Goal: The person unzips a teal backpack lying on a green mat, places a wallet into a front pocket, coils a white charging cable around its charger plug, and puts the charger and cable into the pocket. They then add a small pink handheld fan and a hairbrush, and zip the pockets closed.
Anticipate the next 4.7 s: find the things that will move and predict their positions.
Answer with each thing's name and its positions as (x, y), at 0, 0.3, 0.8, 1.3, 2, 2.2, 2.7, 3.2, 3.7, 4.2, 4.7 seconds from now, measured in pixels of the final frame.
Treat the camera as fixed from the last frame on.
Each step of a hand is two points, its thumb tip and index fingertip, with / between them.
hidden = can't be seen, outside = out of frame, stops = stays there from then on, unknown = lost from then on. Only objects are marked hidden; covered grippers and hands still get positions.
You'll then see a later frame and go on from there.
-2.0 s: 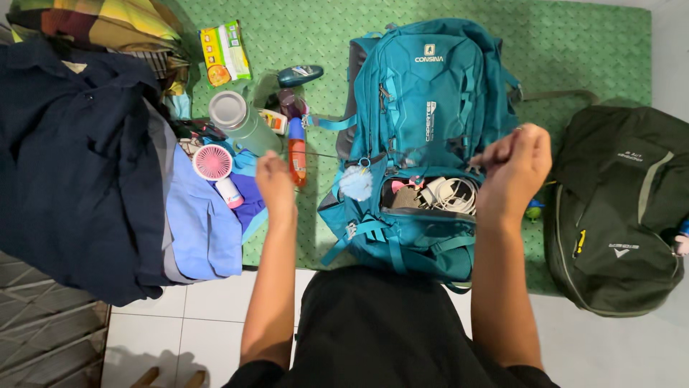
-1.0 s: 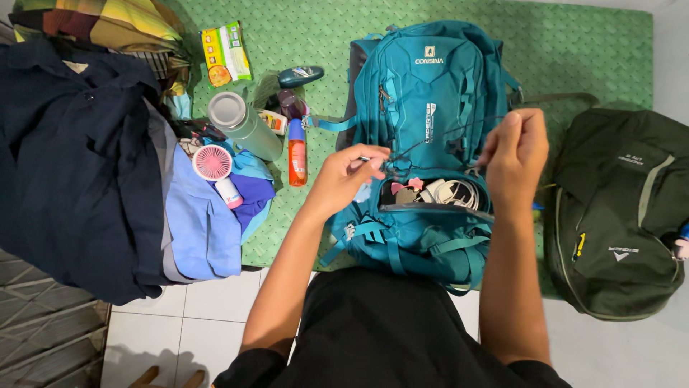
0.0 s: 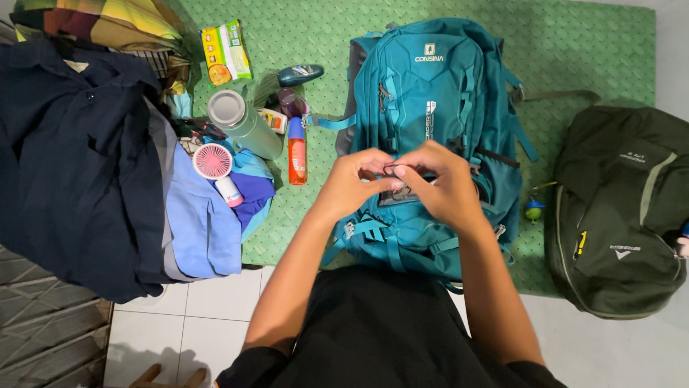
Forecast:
thin black cable: (390, 169) (393, 173) (387, 158) (402, 165) (377, 170) (368, 176) (367, 182) (383, 175) (424, 159) (394, 175) (395, 169)
left hand: (397, 181)/(394, 168) (390, 167)/(380, 164) (367, 151)/(363, 159) (392, 174)/(389, 169) (355, 147)/(356, 146) (331, 137)/(339, 139) (317, 133)/(332, 139) (286, 132)/(292, 151) (416, 169)/(409, 143) (358, 189)/(347, 199) (391, 181)/(396, 177)
right hand: (402, 172)/(401, 170) (410, 162)/(396, 171) (443, 143)/(438, 131) (416, 154)/(417, 140) (380, 181)/(382, 162) (385, 178)/(387, 158) (423, 166)/(429, 166) (541, 125)/(541, 136) (445, 148)/(440, 150) (461, 130)/(456, 126) (425, 144)/(419, 137)

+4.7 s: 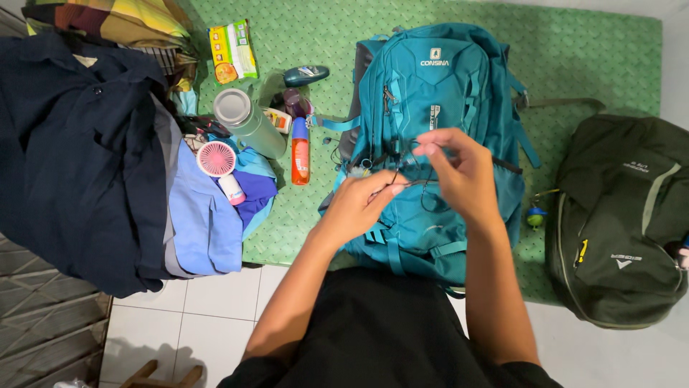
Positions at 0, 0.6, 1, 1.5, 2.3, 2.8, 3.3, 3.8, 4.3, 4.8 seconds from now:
thin black cable: (401, 172) (386, 160) (374, 163) (381, 172) (379, 175) (369, 148) (407, 213) (348, 153) (386, 176) (346, 123)
left hand: (396, 184)/(401, 181) (352, 185)/(351, 198) (367, 167)/(365, 194) (377, 134)/(380, 153) (364, 142)/(373, 148) (361, 145)/(378, 148) (398, 198)/(433, 213) (267, 109)/(378, 109) (348, 161)/(418, 165) (278, 101)/(354, 111)
right hand: (430, 148)/(424, 141) (455, 128)/(457, 114) (398, 170)/(393, 143) (386, 205)/(383, 205) (391, 216)/(389, 209) (371, 203)/(366, 205) (425, 193)/(425, 188) (388, 193)/(383, 208) (410, 184)/(412, 180) (379, 207)/(373, 208)

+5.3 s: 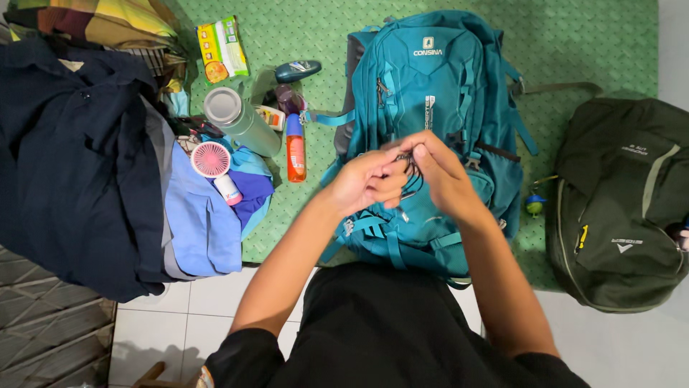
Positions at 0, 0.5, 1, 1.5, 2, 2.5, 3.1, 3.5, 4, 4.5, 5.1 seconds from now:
thin black cable: (408, 172) (409, 173) (431, 158) (400, 203) (401, 203) (399, 204) (399, 204) (399, 204) hidden hidden hidden
pink and white handheld fan: (215, 167) (215, 167) (215, 167) (215, 167) (215, 167) (215, 167) (215, 167) (215, 167) (215, 167) (160, 184) (148, 194)
pink ear-shaped fan attachment: hidden hidden (392, 180) (392, 180) (392, 180) (395, 180) (397, 179) (406, 165) (376, 165) (222, 189) (173, 183)
left hand: (390, 145)/(382, 172) (397, 141)/(407, 162) (412, 242)/(418, 234) (382, 224)/(392, 202) (385, 225)/(381, 220) (386, 199)/(388, 186) (383, 197)/(384, 188) (391, 219)/(395, 203) (340, 193)/(338, 185) (195, 191)/(178, 185) (185, 195)/(162, 181)
right hand: (421, 150)/(405, 154) (418, 153)/(408, 152) (433, 149)/(426, 152) (393, 188)/(391, 182) (400, 186)/(399, 182) (401, 183)/(404, 178) (402, 181)/(402, 173) (414, 173)/(420, 168) (390, 177)/(389, 174) (249, 196)/(248, 190) (211, 189)/(212, 183)

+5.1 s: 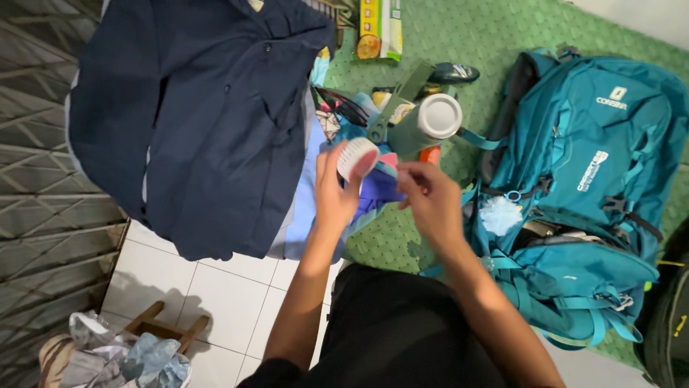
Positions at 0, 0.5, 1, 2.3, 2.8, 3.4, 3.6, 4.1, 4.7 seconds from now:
pink and white handheld fan: (356, 162) (488, 254) (583, 290) (469, 210) (374, 182) (351, 159) (364, 157) stops
pink ear-shaped fan attachment: (391, 162) (511, 226) (591, 271) (475, 181) (364, 151) (343, 136) (359, 126) stops
left hand: (362, 166)/(346, 142) (495, 265)/(494, 227) (592, 305)/(606, 261) (483, 214)/(471, 182) (370, 174)/(357, 160) (370, 176)/(358, 161) (437, 203)/(431, 204) (584, 285)/(595, 266) (611, 276)/(627, 265)
right hand: (403, 175)/(399, 167) (549, 237)/(542, 232) (644, 293)/(651, 287) (558, 235)/(565, 208) (385, 200)/(385, 179) (387, 186)/(380, 179) (458, 209)/(453, 199) (640, 298)/(648, 294) (611, 298)/(609, 296)

